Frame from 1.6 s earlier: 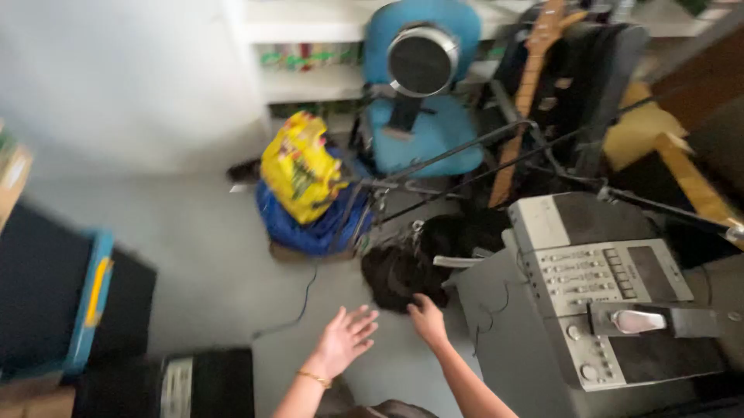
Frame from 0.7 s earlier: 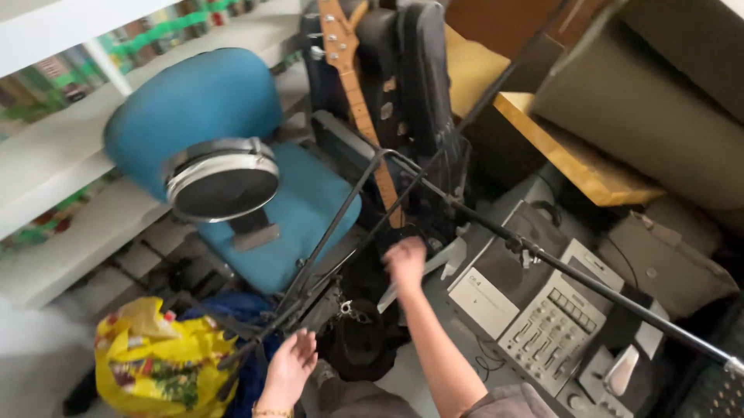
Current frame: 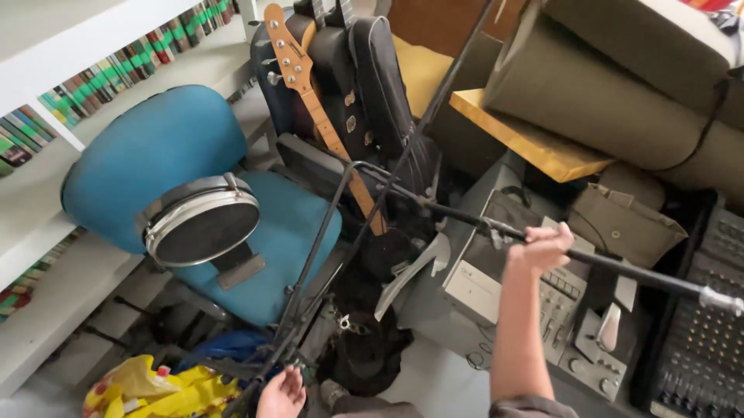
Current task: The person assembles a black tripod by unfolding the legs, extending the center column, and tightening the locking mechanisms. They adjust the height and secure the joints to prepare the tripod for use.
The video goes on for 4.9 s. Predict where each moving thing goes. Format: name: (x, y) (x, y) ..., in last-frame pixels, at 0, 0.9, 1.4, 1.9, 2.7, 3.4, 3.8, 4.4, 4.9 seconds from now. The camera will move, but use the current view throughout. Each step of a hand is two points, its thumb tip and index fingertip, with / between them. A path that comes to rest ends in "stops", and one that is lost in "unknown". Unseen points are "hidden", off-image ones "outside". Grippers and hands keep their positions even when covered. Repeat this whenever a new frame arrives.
black tripod stand: (428, 204) (367, 370) (373, 296) (348, 198) (345, 107) (433, 352) outside outside outside
left hand: (285, 368)/(291, 363) (337, 373)/(310, 342) (381, 291)/(369, 287) (338, 230)/(336, 223) (286, 211)/(256, 231) outside outside outside outside
right hand: (566, 229)/(558, 237) outside (509, 416)/outside (374, 247)/(397, 221) (383, 250)/(390, 273) (469, 345)/(466, 359) outside outside outside

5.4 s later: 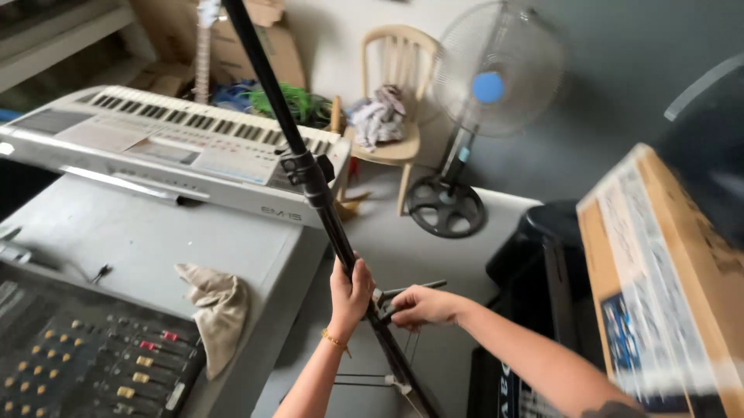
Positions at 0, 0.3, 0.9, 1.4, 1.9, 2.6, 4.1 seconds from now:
black tripod stand: (372, 309) (359, 252) (349, 241) (354, 239) (367, 230) (351, 233) (360, 240)
left hand: (357, 261)/(361, 266) (331, 205)/(339, 211) (308, 204)/(320, 211) (323, 194)/(332, 202) (342, 187)/(350, 199) (319, 187)/(326, 195) (332, 194)/(341, 205)
right hand: (392, 322)/(400, 324) (379, 261)/(377, 251) (363, 230)/(347, 233) (363, 234)/(361, 249) (387, 241)/(379, 230) (358, 228)/(370, 233) (365, 240)/(382, 250)

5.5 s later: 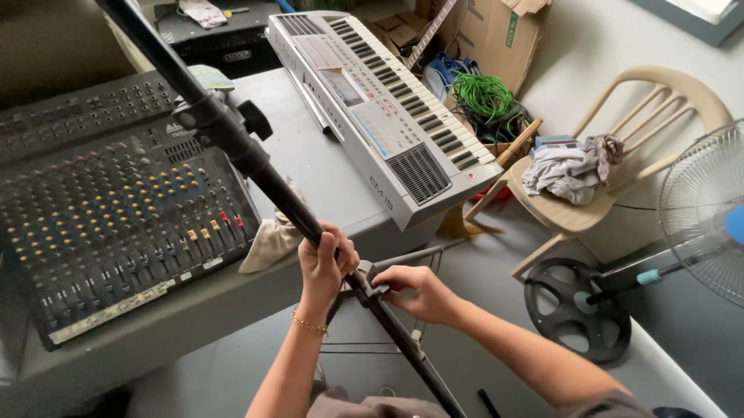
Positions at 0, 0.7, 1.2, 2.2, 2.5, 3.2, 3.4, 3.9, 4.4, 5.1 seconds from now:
black tripod stand: (363, 288) (364, 282) (381, 256) (392, 252) (419, 266) (421, 251) (420, 252) (440, 282) (476, 288) (458, 295)
left hand: (321, 232)/(334, 245) (359, 230)/(361, 231) (371, 271)/(374, 262) (376, 265)/(369, 283) (400, 278)/(388, 301) (403, 261)/(399, 286) (407, 263)/(403, 283) (421, 298)/(410, 312) (384, 326)/(363, 332) (385, 364)/(371, 368)
right hand: (383, 297)/(373, 283) (380, 318)/(387, 333) (412, 282)/(406, 308) (468, 219)/(451, 235) (472, 52)/(464, 31) (424, 100)/(423, 114) (450, 100)/(488, 49) (631, 74)/(603, 103) outside/(733, 173) (655, 143)/(626, 160)

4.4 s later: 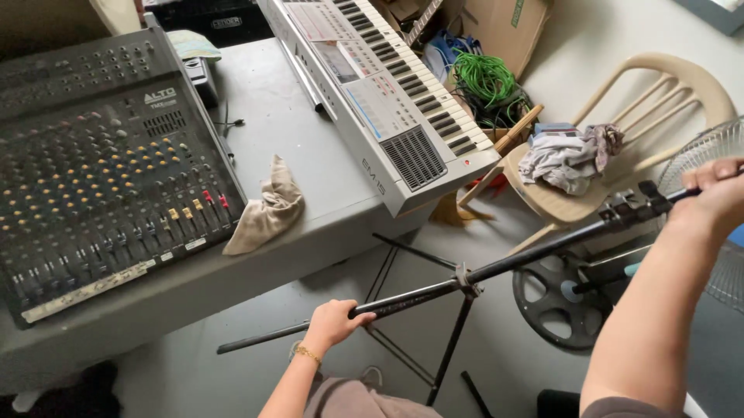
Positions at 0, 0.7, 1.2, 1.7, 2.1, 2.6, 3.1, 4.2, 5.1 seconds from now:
black tripod stand: (466, 280) (447, 287) (446, 276) (419, 281) (401, 283) (392, 296) (386, 304) (394, 302) (438, 304)
left hand: (371, 316)/(350, 321) (371, 353)/(357, 357) (382, 325)/(372, 325) (371, 309)/(367, 302) (374, 300)/(374, 296) (386, 316)/(385, 313) (406, 340)/(414, 335) (414, 341)/(418, 321) (389, 334)/(384, 323)
right hand: outside/(739, 169) (664, 134)/(630, 152) (612, 122)/(589, 153) (486, 193)/(486, 221) (423, 265)/(427, 285) (412, 291)/(414, 308) (400, 317)/(399, 336) (403, 326)/(399, 337) (483, 294)/(476, 308)

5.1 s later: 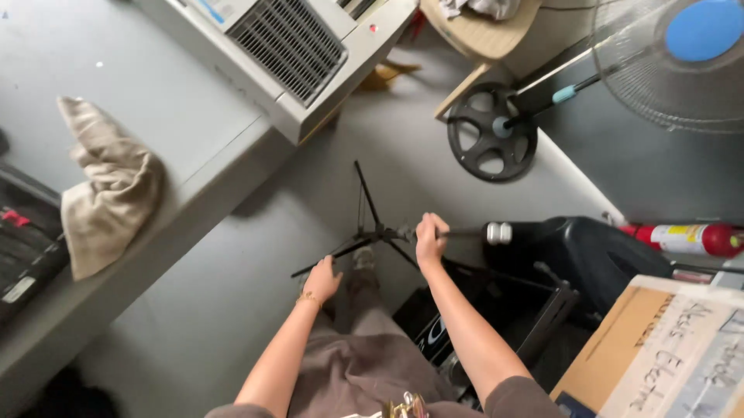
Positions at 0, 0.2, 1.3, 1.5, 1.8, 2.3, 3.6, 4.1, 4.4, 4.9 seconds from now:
black tripod stand: (382, 233) (393, 222) (423, 125) (419, 111) (452, 104) (426, 139) (383, 194) (369, 226) (345, 222) (336, 220)
left hand: (342, 275)/(333, 264) (342, 275)/(330, 253) (380, 194)/(373, 223) (378, 183)/(376, 209) (384, 174)/(363, 203) (361, 213)/(349, 246) (373, 148)/(364, 152) (329, 153)/(354, 177) (293, 152)/(324, 175) (299, 151)/(326, 174)
right hand: (427, 215)/(422, 235) (470, 131)/(463, 168) (491, 204)/(489, 227) (486, 197)/(483, 230) (496, 207)/(484, 235) (486, 206)/(463, 229) (414, 178)/(411, 190) (391, 193)/(410, 223) (376, 146)/(409, 179) (352, 208)/(393, 223)

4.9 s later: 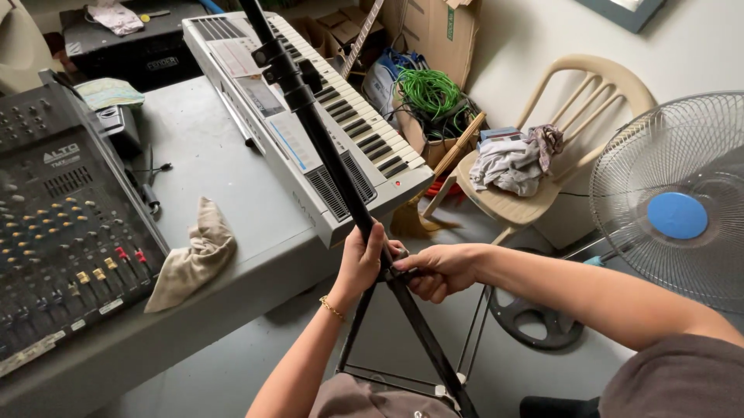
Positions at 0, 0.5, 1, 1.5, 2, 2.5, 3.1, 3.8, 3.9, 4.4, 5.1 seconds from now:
black tripod stand: (386, 268) (388, 276) (376, 280) (382, 284) (377, 289) (387, 302) (394, 297) (385, 302) (381, 298) (373, 290) (410, 261)
left hand: (378, 223)/(387, 241) (381, 234)/(387, 251) (361, 235)/(373, 250) (374, 240)/(382, 255) (365, 250)/(374, 258) (394, 324)/(397, 277) (400, 321)/(397, 277) (368, 283)/(383, 277) (362, 275)/(383, 268) (344, 268)/(368, 265) (376, 280)/(378, 288)
right hand: (397, 264)/(420, 279) (410, 283)/(420, 296) (402, 284)/(402, 275) (396, 285)/(410, 304) (393, 295)/(414, 298) (406, 291)/(420, 307) (418, 297)/(429, 303) (414, 314)/(409, 300) (404, 302)/(409, 288) (413, 273)/(413, 258) (423, 249)/(413, 235)

